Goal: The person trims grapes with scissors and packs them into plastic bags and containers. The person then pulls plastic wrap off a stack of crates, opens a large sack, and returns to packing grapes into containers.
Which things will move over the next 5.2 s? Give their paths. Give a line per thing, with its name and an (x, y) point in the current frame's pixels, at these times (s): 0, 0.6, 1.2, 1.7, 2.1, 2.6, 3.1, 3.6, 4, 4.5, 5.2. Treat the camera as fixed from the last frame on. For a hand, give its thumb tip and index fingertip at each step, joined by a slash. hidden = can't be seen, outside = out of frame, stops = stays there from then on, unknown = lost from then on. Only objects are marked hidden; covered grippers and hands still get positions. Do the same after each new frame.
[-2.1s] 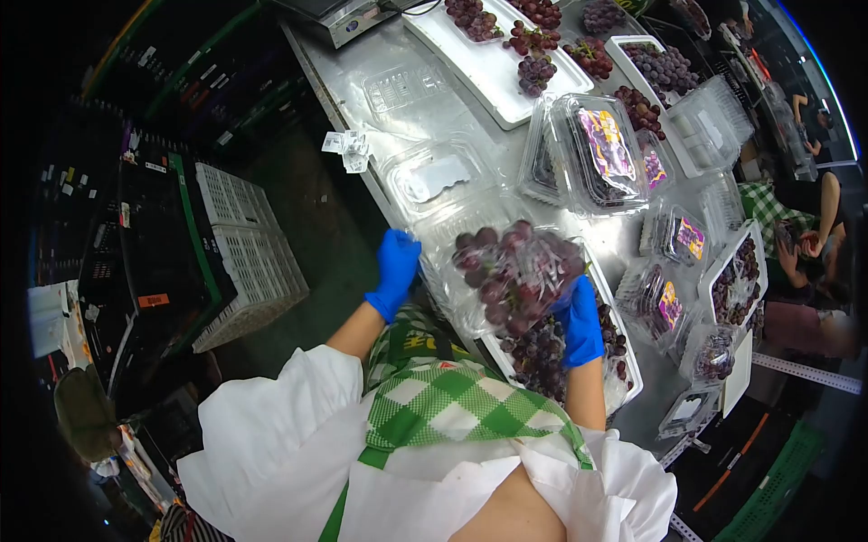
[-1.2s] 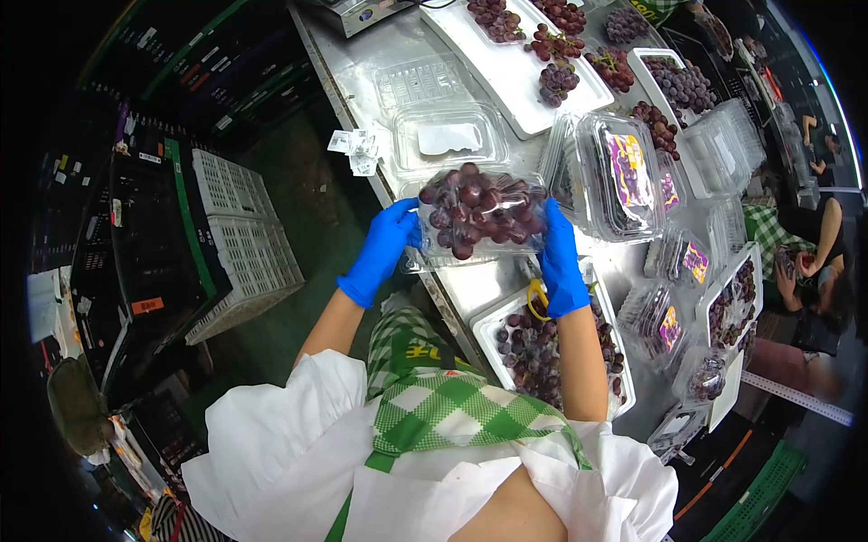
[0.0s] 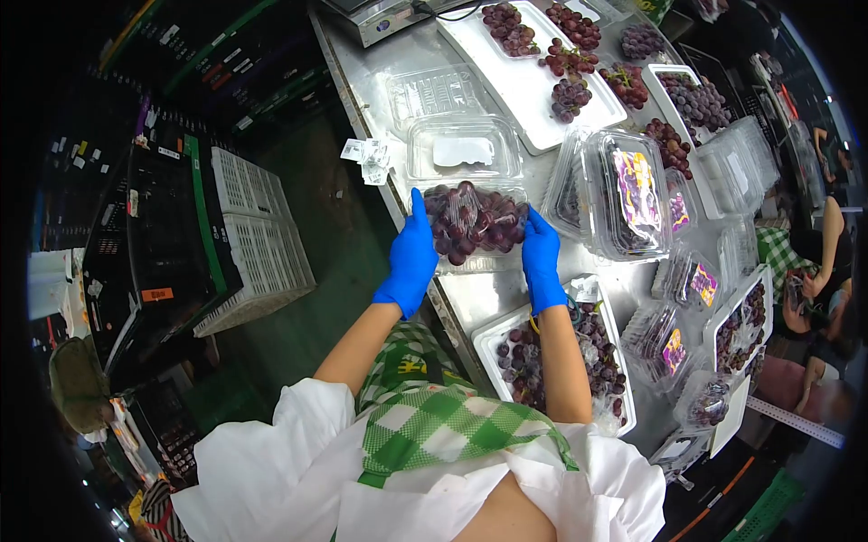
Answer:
bunch of red grapes in a clear wrapped tray: (473, 221) (472, 235) (475, 240) (461, 197) (463, 196) (468, 198) (520, 268) outside hidden outside hidden
clear clamshell container with purple label: (468, 192) (472, 201) (471, 207) (461, 188) (463, 195) (471, 198) (526, 274) outside hidden outside outside
left hand: (423, 242)/(416, 189) (438, 268)/(424, 221) (433, 272)/(425, 250) (407, 213)/(404, 196) (401, 220)/(404, 219) (401, 231)/(407, 235) (415, 285)/(439, 263) outside unknown
right hand: (529, 219)/(527, 205) (522, 243)/(528, 220) (507, 154)/(525, 131) (526, 165)/(524, 141) (520, 251)/(529, 221) (506, 237)/(500, 238) (546, 356)/(548, 349) outside unknown

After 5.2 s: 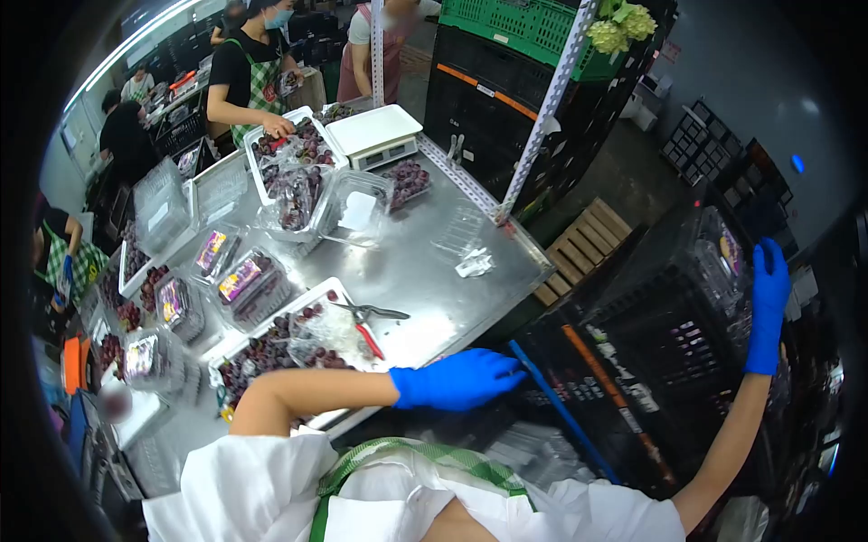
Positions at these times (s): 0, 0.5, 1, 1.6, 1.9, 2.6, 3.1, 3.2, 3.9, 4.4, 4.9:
long strip of clear plastic wrap: hidden hidden (492, 143) (492, 143) (472, 125) (497, 91) (562, 13) (566, 14) (502, 15) (503, 45) (539, 146)
left hand: (499, 397)/(525, 378) (407, 365)/(420, 343) (433, 321)/(440, 305) (442, 295)/(437, 281) (439, 286)/(437, 278) (441, 292)/(438, 276) stops
right hand: (755, 248)/(760, 236) (568, 103)/(576, 103) (593, 149)/(598, 151) (515, 150)/(518, 137) (513, 153)/(514, 145) (609, 194)/(610, 199) (644, 207)/(659, 209) (644, 208)/(656, 206) (532, 46)/(551, 32) (504, 41)/(510, 38) (575, 130)/(578, 132)

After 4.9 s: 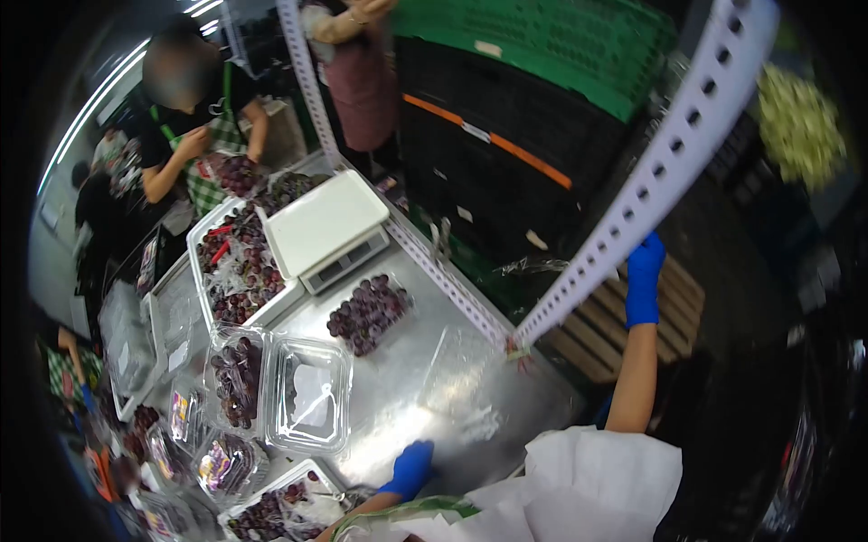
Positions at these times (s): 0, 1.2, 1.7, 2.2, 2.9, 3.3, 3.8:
long strip of clear plastic wrap: (570, 267) (805, 300) hidden hidden hidden hidden hidden

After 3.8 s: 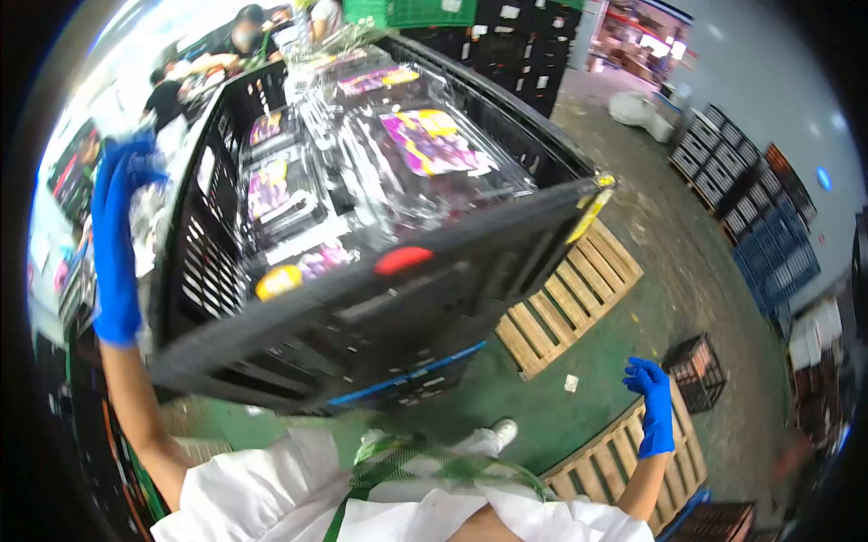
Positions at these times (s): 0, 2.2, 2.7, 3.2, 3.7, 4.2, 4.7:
long strip of clear plastic wrap: hidden (616, 47) (635, 95) (690, 95) (712, 101) (751, 116) (795, 140)
left hand: (134, 159)/(144, 144) (634, 24)/(632, 22) (519, 142)/(517, 146) (596, 139)/(596, 146) (633, 152)/(629, 155) unknown
right hand: (637, 369)/(632, 360) (594, 88)/(592, 88) (681, 94)/(676, 95) (716, 66)/(718, 67) (735, 91)/(735, 89) unknown

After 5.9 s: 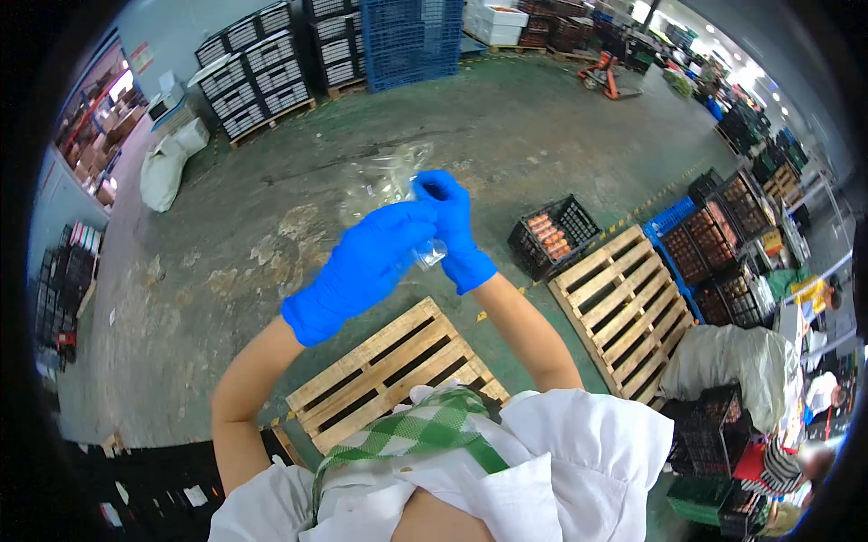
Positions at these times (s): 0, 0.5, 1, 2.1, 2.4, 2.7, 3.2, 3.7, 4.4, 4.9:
long strip of clear plastic wrap: (393, 190) (399, 93) (441, 2) (457, 358) (434, 353) (435, 369) (567, 420) (698, 494) (690, 504) (706, 513)
left hand: (418, 247)/(434, 222) (346, 285)/(291, 244) (381, 247)/(379, 231) (446, 393)/(487, 399) (435, 413)/(475, 400) (429, 423)/(458, 400) (538, 467)/(580, 469) (672, 465)/(694, 456) (690, 410)/(701, 406) (710, 432)/(715, 431)
right hand: (414, 188)/(416, 184) (477, 47)/(477, 30) (702, 40)/(703, 38) (477, 375)/(477, 363) (461, 381)/(464, 371) (438, 394)/(459, 379) (558, 438)/(573, 438) (686, 504)/(691, 510) (688, 510)/(689, 519) (708, 522)/(706, 529)

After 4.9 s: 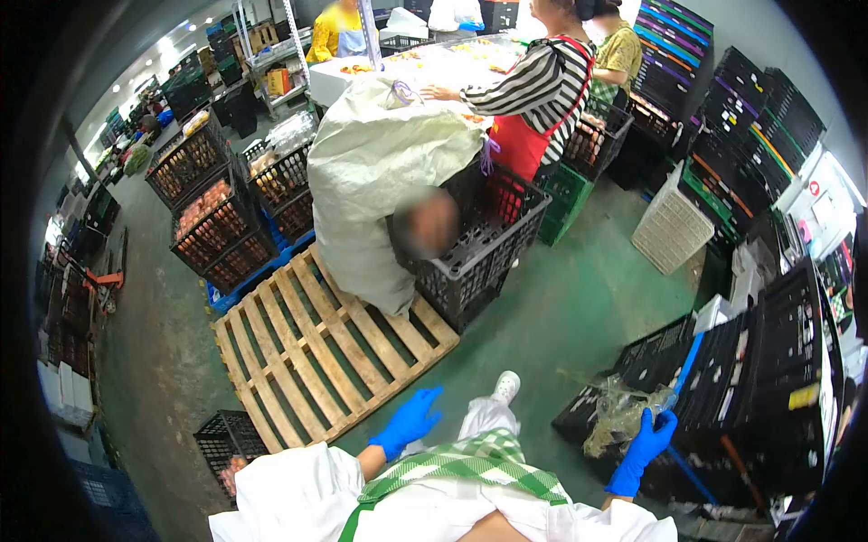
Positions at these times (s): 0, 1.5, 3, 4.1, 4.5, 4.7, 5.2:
long strip of clear plastic wrap: (624, 411) (614, 141) (396, 109) (404, 111) (423, 112) (443, 81) hidden
large white woven sack: (376, 179) (386, 151) (375, 159) (379, 158) (381, 159) (373, 177) (373, 177)
left hand: (439, 416)/(440, 391) (439, 115)/(422, 90) (338, 127)/(342, 133) (391, 106)/(355, 99) (398, 141)/(383, 125) (415, 140)/(392, 126) (560, 318)/(549, 342)
right hand: (647, 412)/(661, 412) (634, 148)/(630, 138) (424, 81)/(422, 75) (371, 131)/(373, 133) (433, 102)/(427, 103) (474, 74)/(470, 68) (501, 257)/(500, 268)

